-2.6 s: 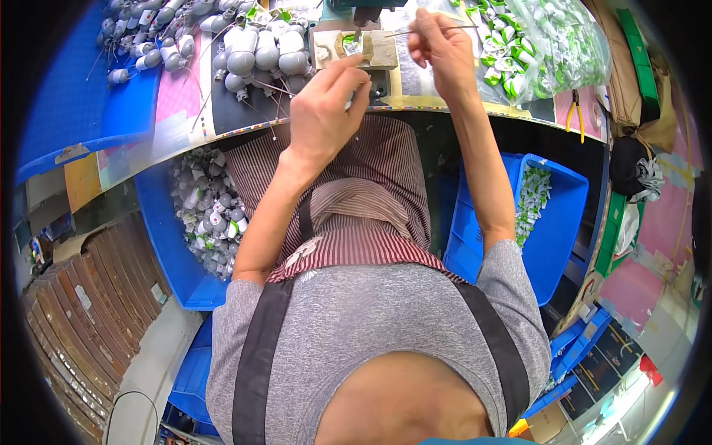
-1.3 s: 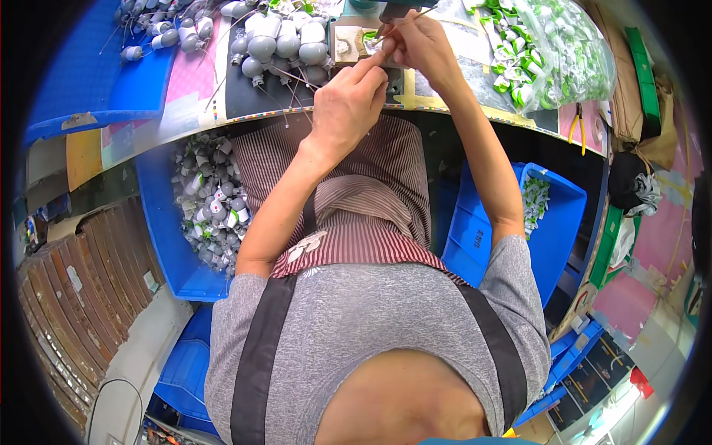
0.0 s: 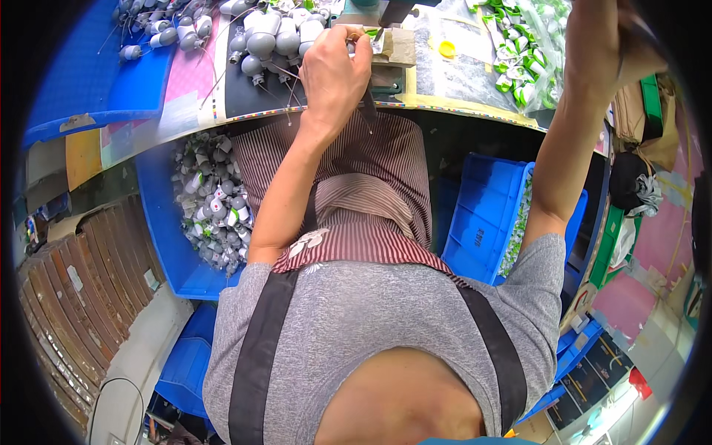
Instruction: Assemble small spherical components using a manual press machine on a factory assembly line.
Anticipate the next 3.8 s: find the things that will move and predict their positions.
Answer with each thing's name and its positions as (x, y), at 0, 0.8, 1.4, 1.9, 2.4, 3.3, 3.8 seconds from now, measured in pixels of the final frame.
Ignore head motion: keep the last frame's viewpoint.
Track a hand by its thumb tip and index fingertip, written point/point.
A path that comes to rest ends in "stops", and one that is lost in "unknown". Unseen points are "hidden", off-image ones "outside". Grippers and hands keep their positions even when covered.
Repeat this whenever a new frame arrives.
thin metal pick: hidden (614, 44) (536, 69) hidden hidden (435, 65) hidden
press lever with red knob: hidden (596, 142) (493, 115) hidden hidden hidden hidden
gray bulb-shaped component with cord: (350, 48) (357, 46) (347, 51) (356, 49) (354, 57) (218, 78) (218, 78)
gray bulb-shaped component with cord: hidden hidden hidden hidden hidden (173, 45) (257, 48)
green and white plastic clip: (375, 39) (375, 39) (375, 39) (375, 39) (398, 59) hidden hidden
green and white plastic clip: hidden hidden hidden hidden hidden (393, 48) (374, 40)
left hand: (367, 38)/(359, 36) (368, 36)/(362, 34) (364, 41)/(357, 37) (367, 42)/(362, 39) (374, 48)/(370, 49) (170, 34)/(162, 41) (241, 28)/(257, 6)

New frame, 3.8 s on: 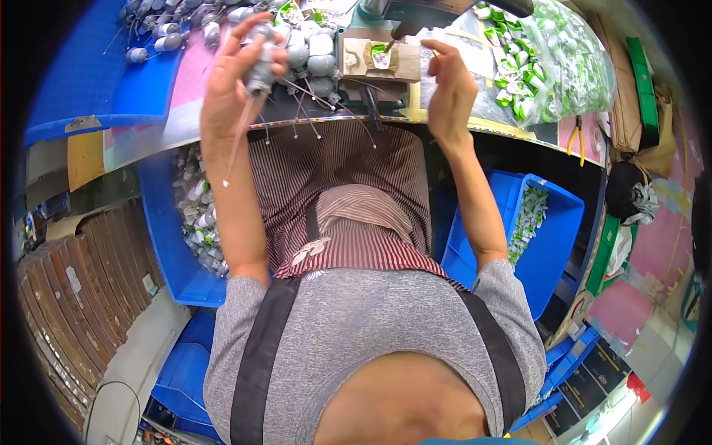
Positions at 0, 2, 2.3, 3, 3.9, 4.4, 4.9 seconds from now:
thin metal pick: hidden hidden (619, 68) (537, 79) hidden hidden hidden
gray bulb-shaped component with cord: (261, 61) (346, 68) (358, 62) (360, 67) (363, 79) (181, 81) (185, 98)
green and white plastic clip: (380, 56) (380, 56) (380, 56) (380, 56) (404, 73) hidden hidden
left hand: (246, 40)/(261, 17) (367, 60)/(358, 58) (371, 54)/(362, 52) (374, 62)/(364, 52) (391, 75)/(380, 74) (182, 67)/(173, 68) unknown

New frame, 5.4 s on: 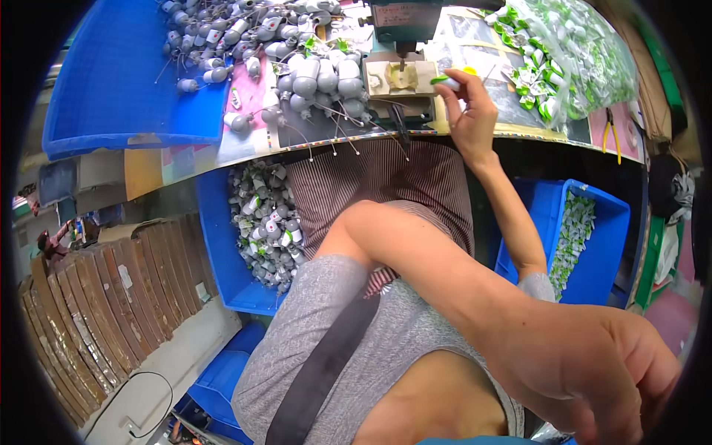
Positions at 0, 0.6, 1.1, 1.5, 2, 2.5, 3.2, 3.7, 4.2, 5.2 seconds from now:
thin metal pick: (482, 82) (430, 90) (479, 89) (495, 81) (511, 75) (500, 65) (433, 63) hidden hidden (569, 28)
press lever with red knob: hidden hidden hidden hidden hidden hidden hidden hidden (600, 8) (567, 130)
gray bulb-shaped component with cord: hidden hidden hidden (255, 53) (240, 69) (358, 116) (364, 99) (371, 93) (377, 84) (379, 87)
green and white plastic clip: (445, 82) (402, 73) stops
right hand: (442, 86)/(447, 69) (401, 86)/(406, 80) (443, 88)/(444, 86) (506, 76)/(479, 74) (494, 60)/(483, 68) (486, 52)/(484, 65) (416, 54)/(416, 67) (465, 12)/(448, 25) outside (490, 25)/(524, 60)

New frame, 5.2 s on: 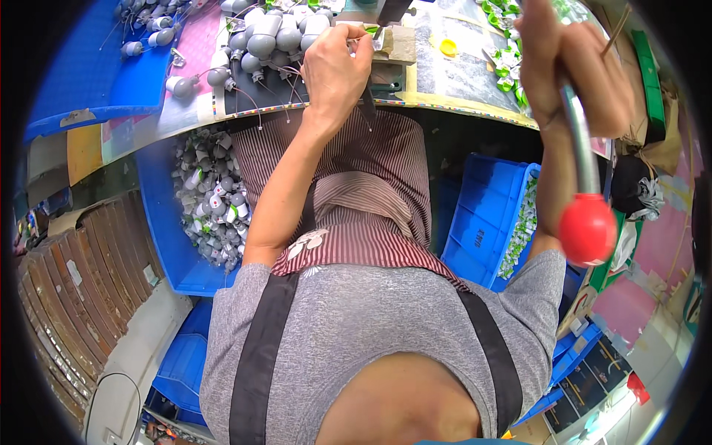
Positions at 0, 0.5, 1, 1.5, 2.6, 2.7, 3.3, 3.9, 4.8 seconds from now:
thin metal pick: (610, 40) (563, 71) hidden hidden hidden hidden (480, 42) (411, 21) (453, 9)
press lever with red knob: (578, 136) (510, 115) hidden hidden hidden hidden hidden hidden hidden
gray bulb-shaped component with cord: (353, 47) (354, 46) (359, 51) (202, 78) stops
gray bulb-shaped component with cord: hidden hidden hidden (164, 34) (318, 66) (324, 75) (340, 75) hidden hidden
green and white plastic clip: (377, 37) (377, 37) (400, 55) hidden hidden hidden hidden hidden hidden
left hand: (367, 38)/(360, 36) (368, 40)/(360, 38) (390, 58)/(386, 54) (176, 37)/(166, 27) (315, 48)/(324, 20) (332, 54)/(344, 36) (370, 67)/(367, 63) (385, 84)/(383, 77) (381, 76)/(378, 71)
right hand: (519, 4)/(544, 50) (480, 54)/(484, 39) outside (499, 58)/(500, 54) (414, 44)/(411, 34) (458, 34)/(447, 30) (465, 27)/(461, 38) (396, 17)/(392, 28) (434, 1)/(418, 20)

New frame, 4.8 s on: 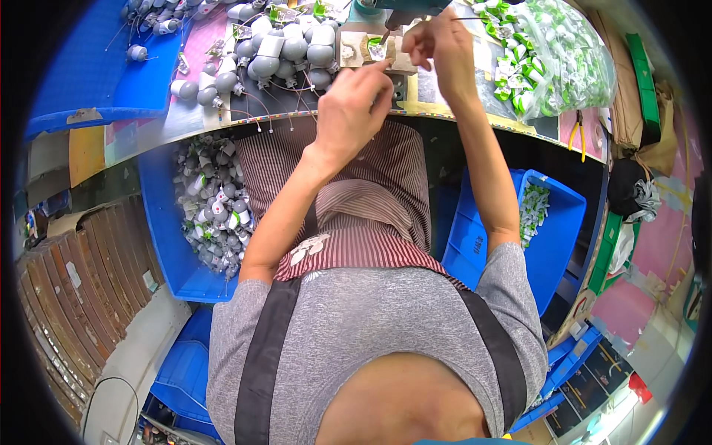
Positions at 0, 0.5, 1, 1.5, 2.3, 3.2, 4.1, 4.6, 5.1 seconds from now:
thin metal pick: (451, 20) (480, 23) (525, 31) (595, 58) (584, 64) hidden hidden hidden (415, 58)
press lever with red knob: hidden hidden hidden (588, 132) (547, 139) hidden hidden hidden hidden
gray bulb-shaped component with cord: hidden (355, 58) (356, 59) (361, 56) (370, 52) (348, 61) hidden hidden hidden
gray bulb-shaped component with cord: hidden hidden hidden hidden hidden hidden (248, 10) (200, 28) (320, 77)
green and white plastic clip: hidden hidden hidden hidden hidden hidden hidden (412, 51) (378, 47)
left hand: (382, 87)/(379, 82) (367, 51)/(359, 49) (367, 53)/(359, 51) (371, 48)/(365, 46) (375, 47)/(369, 45) (367, 51)/(362, 49) (237, 16)/(243, 1) (180, 23)/outside (311, 46)/(337, 29)

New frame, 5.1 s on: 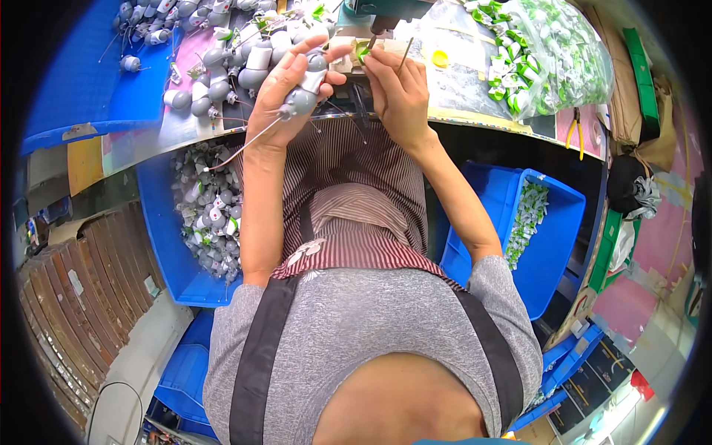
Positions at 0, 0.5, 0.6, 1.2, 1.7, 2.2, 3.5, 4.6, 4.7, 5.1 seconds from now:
thin metal pick: (403, 60) (433, 55) (439, 54) (470, 51) (407, 37) (406, 38) (584, 51) hidden hidden hidden
gray bulb-shaped component with cord: (307, 85) (318, 103) (320, 106) (331, 92) hidden hidden (345, 62) (350, 62) (343, 64) (247, 67)
left hand: (296, 54)/(322, 34) (323, 67)/(332, 64) (332, 69)/(336, 66) (360, 83)/(355, 79) (376, 98)/(373, 92) (376, 98)/(372, 93) (361, 51)/(352, 50) (361, 52)/(355, 49) (361, 55)/(355, 50) (251, 46)/(247, 49)
right hand: (367, 68)/(367, 57) (397, 59)/(395, 50) (440, 44)/(431, 41) (452, 37)/(449, 46) (393, 30)/(388, 48) (388, 34)/(386, 45) outside unknown

